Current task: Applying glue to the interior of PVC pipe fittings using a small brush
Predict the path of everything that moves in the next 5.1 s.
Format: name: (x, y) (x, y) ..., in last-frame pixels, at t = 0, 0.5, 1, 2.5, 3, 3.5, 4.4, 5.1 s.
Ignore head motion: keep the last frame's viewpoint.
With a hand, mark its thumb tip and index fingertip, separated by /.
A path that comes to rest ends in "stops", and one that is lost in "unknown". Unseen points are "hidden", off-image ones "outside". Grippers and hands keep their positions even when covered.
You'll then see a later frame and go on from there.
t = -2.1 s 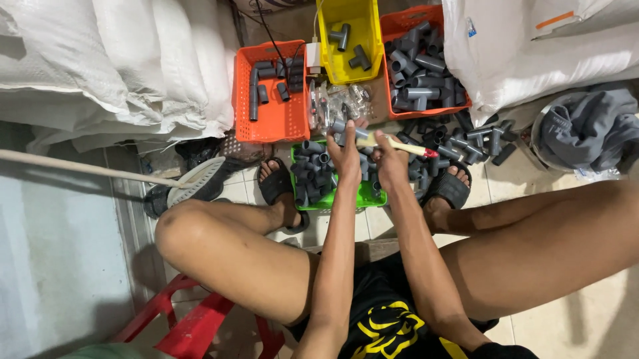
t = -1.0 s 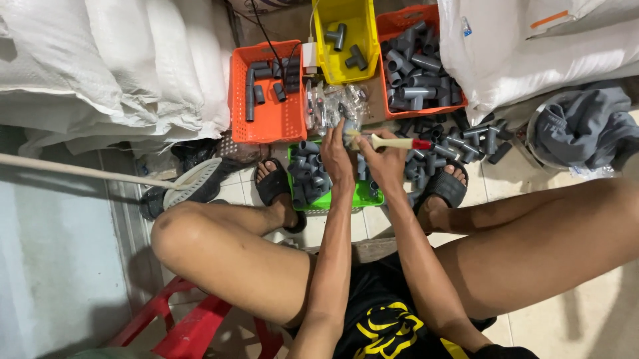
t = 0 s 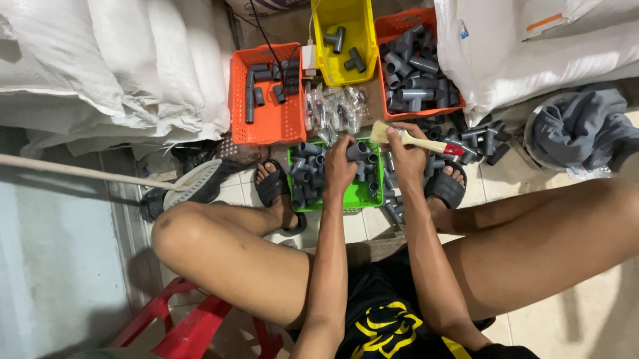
cream brush with red handle tip: (415, 142) (404, 146) (392, 138) (396, 143) (396, 140) (393, 142) (405, 140) (397, 144)
gray PVC tee fitting: (355, 151) (361, 152) (367, 160) (357, 152) (354, 152) (349, 149) (348, 148) (347, 133)
left hand: (350, 161)/(357, 142) (357, 157)/(362, 143) (367, 176)/(368, 154) (363, 163)/(360, 145) (367, 156)/(357, 141) (365, 161)/(348, 134) (364, 155)/(354, 140) (345, 134)/(348, 136)
right hand: (391, 131)/(394, 126) (378, 136)/(378, 133) (377, 148)/(377, 148) (369, 152)/(375, 142) (368, 146)/(375, 138) (360, 146)/(368, 138) (374, 138)/(379, 134) (363, 145)/(368, 136)

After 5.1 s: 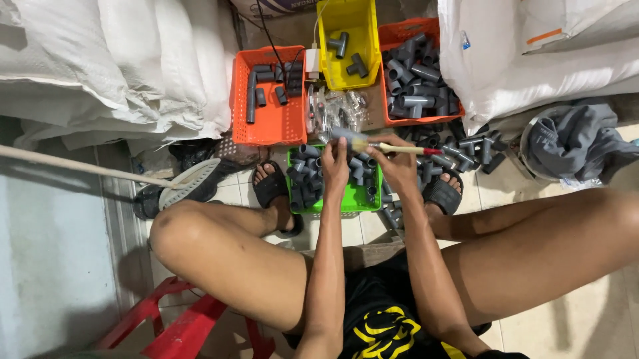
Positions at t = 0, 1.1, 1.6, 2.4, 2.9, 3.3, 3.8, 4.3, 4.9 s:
cream brush with red handle tip: (396, 149) (391, 152) (410, 144) (381, 149) (387, 146) (368, 161) (387, 142) (380, 150) (377, 149)
gray PVC tee fitting: (346, 137) (341, 137) (355, 134) (343, 142) (343, 153) (332, 150) (350, 154) (343, 151) (341, 153)
left hand: (345, 138)/(347, 140) (343, 141)/(335, 143) (357, 143)/(349, 146) (340, 149)/(345, 139) (336, 133)/(352, 145) (325, 143)/(341, 142) (344, 139)/(354, 141) (329, 140)/(335, 146) (342, 134)/(339, 139)
right hand: (362, 149)/(368, 140) (361, 143)/(367, 137) (381, 137)/(386, 135) (347, 154)/(354, 146) (359, 138)/(363, 131) (347, 173)/(345, 165) (357, 139)/(362, 132) (353, 156)/(352, 149) (350, 164)/(352, 156)

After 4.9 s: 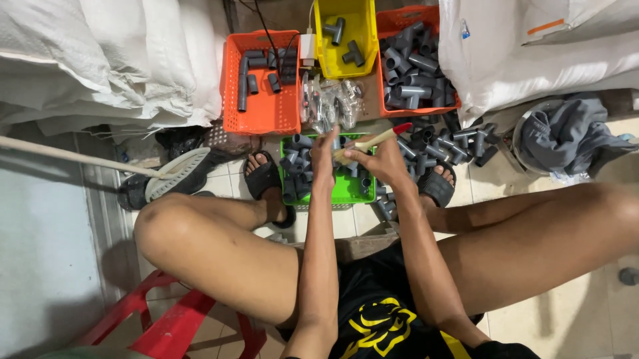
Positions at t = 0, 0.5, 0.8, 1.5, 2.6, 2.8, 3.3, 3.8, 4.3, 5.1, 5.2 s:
cream brush with red handle tip: (373, 142) (369, 138) (371, 134) (389, 134) (395, 135) (388, 135) (384, 143) (383, 143) (369, 151) (380, 144) (377, 141)
gray PVC tee fitting: (335, 146) (332, 136) (333, 137) (338, 142) (333, 135) (324, 136) (335, 142) (335, 142) (327, 143) (337, 158) (336, 158)
left hand: (337, 126)/(333, 132) (320, 121)/(333, 121) (324, 124)/(340, 133) (328, 128)/(341, 136) (342, 130)/(341, 129) (330, 127)/(323, 125) (324, 126)/(335, 125) (347, 134)/(335, 133) (316, 130)/(325, 141) (336, 127)/(340, 131) (330, 126)/(343, 136)
right hand: (346, 157)/(348, 148) (342, 151)/(344, 142) (342, 143)/(346, 134) (360, 134)/(366, 139) (362, 130)/(369, 123) (359, 133)/(364, 133) (353, 137)/(356, 128) (350, 158)/(353, 147) (346, 160)/(344, 150) (349, 148)/(349, 140) (348, 146)/(349, 139)

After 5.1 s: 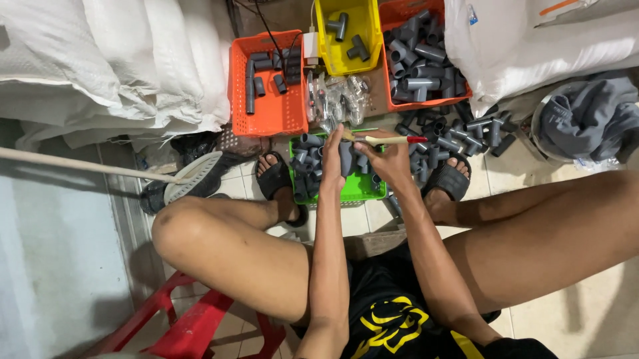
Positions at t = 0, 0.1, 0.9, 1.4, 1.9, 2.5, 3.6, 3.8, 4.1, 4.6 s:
cream brush with red handle tip: (385, 141) (383, 138) (393, 137) (378, 143) (368, 151) (387, 141) (381, 136) (390, 144) (376, 148) (372, 154)
gray PVC tee fitting: (344, 157) (344, 156) (352, 154) (342, 142) (340, 142) (345, 145) (346, 156) (347, 156) (340, 149) (343, 147)
left hand: (342, 125)/(347, 129) (336, 125)/(350, 134) (346, 127)/(362, 139) (325, 120)/(342, 132) (322, 126)/(331, 117) (327, 126)/(350, 132) (340, 142)/(356, 136) (337, 146)/(355, 139) (332, 144)/(362, 132) (334, 143)/(370, 127)
right hand: (354, 146)/(354, 138) (353, 145)/(354, 137) (365, 136)/(366, 128) (354, 155)/(352, 146) (351, 141)/(354, 132) (361, 134)/(365, 126) (365, 150)/(366, 141) (367, 145)/(363, 137) (358, 166)/(358, 156) (358, 170)/(355, 162)

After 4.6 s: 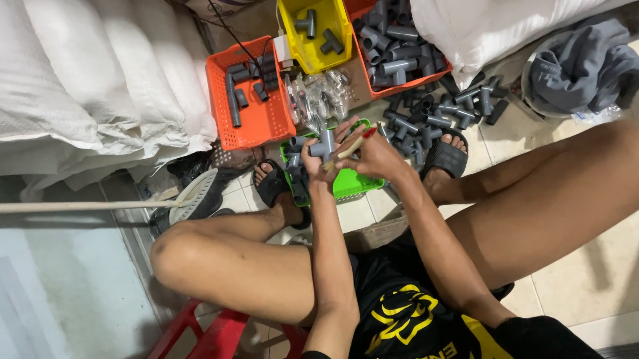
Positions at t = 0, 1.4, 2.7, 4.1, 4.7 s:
cream brush with red handle tip: (352, 148) (364, 137) (353, 134) (351, 137) (350, 130)
left hand: (314, 143)/(347, 121) (306, 130)/(331, 129) (304, 127)/(322, 118) (321, 126)/(317, 141) (332, 136)/(333, 130)
right hand: (342, 166)/(337, 158) (343, 152)/(341, 144) (336, 152)/(335, 144) (336, 154)/(333, 148) (334, 142)/(329, 136)

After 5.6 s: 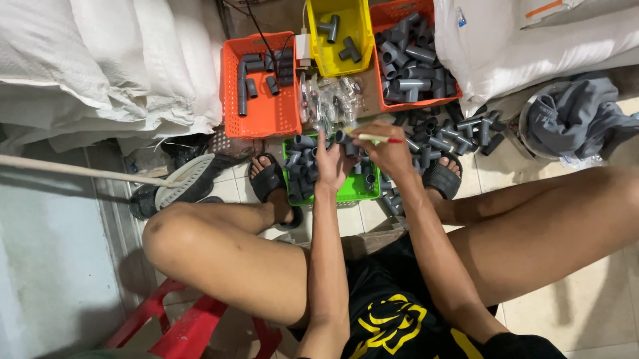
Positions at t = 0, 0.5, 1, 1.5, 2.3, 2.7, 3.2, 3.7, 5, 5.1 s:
cream brush with red handle tip: (374, 138) (388, 128) (389, 138) (390, 130) (394, 130) (385, 133) (402, 125) (372, 127) (376, 137) (374, 136)
gray PVC tee fitting: (345, 141) (350, 140) (348, 138) (354, 145) (345, 138) (340, 137) (343, 138) (340, 140) (337, 130) (333, 130)
left hand: (317, 128)/(353, 131) (336, 125)/(354, 130) (330, 124)/(348, 124) (339, 127)/(355, 124) (321, 127)/(345, 118) (322, 129)/(344, 119) (321, 128)/(325, 130) (325, 132)/(331, 127) (328, 120)/(324, 120) (324, 120)/(320, 121)
right hand: (354, 142)/(350, 137) (366, 130)/(362, 124) (371, 154)/(375, 147) (359, 133)/(364, 124) (363, 133)/(368, 124) (356, 137)/(359, 133) (376, 125)/(383, 136) (351, 133)/(358, 133) (347, 141)/(353, 136) (350, 145)/(355, 139)

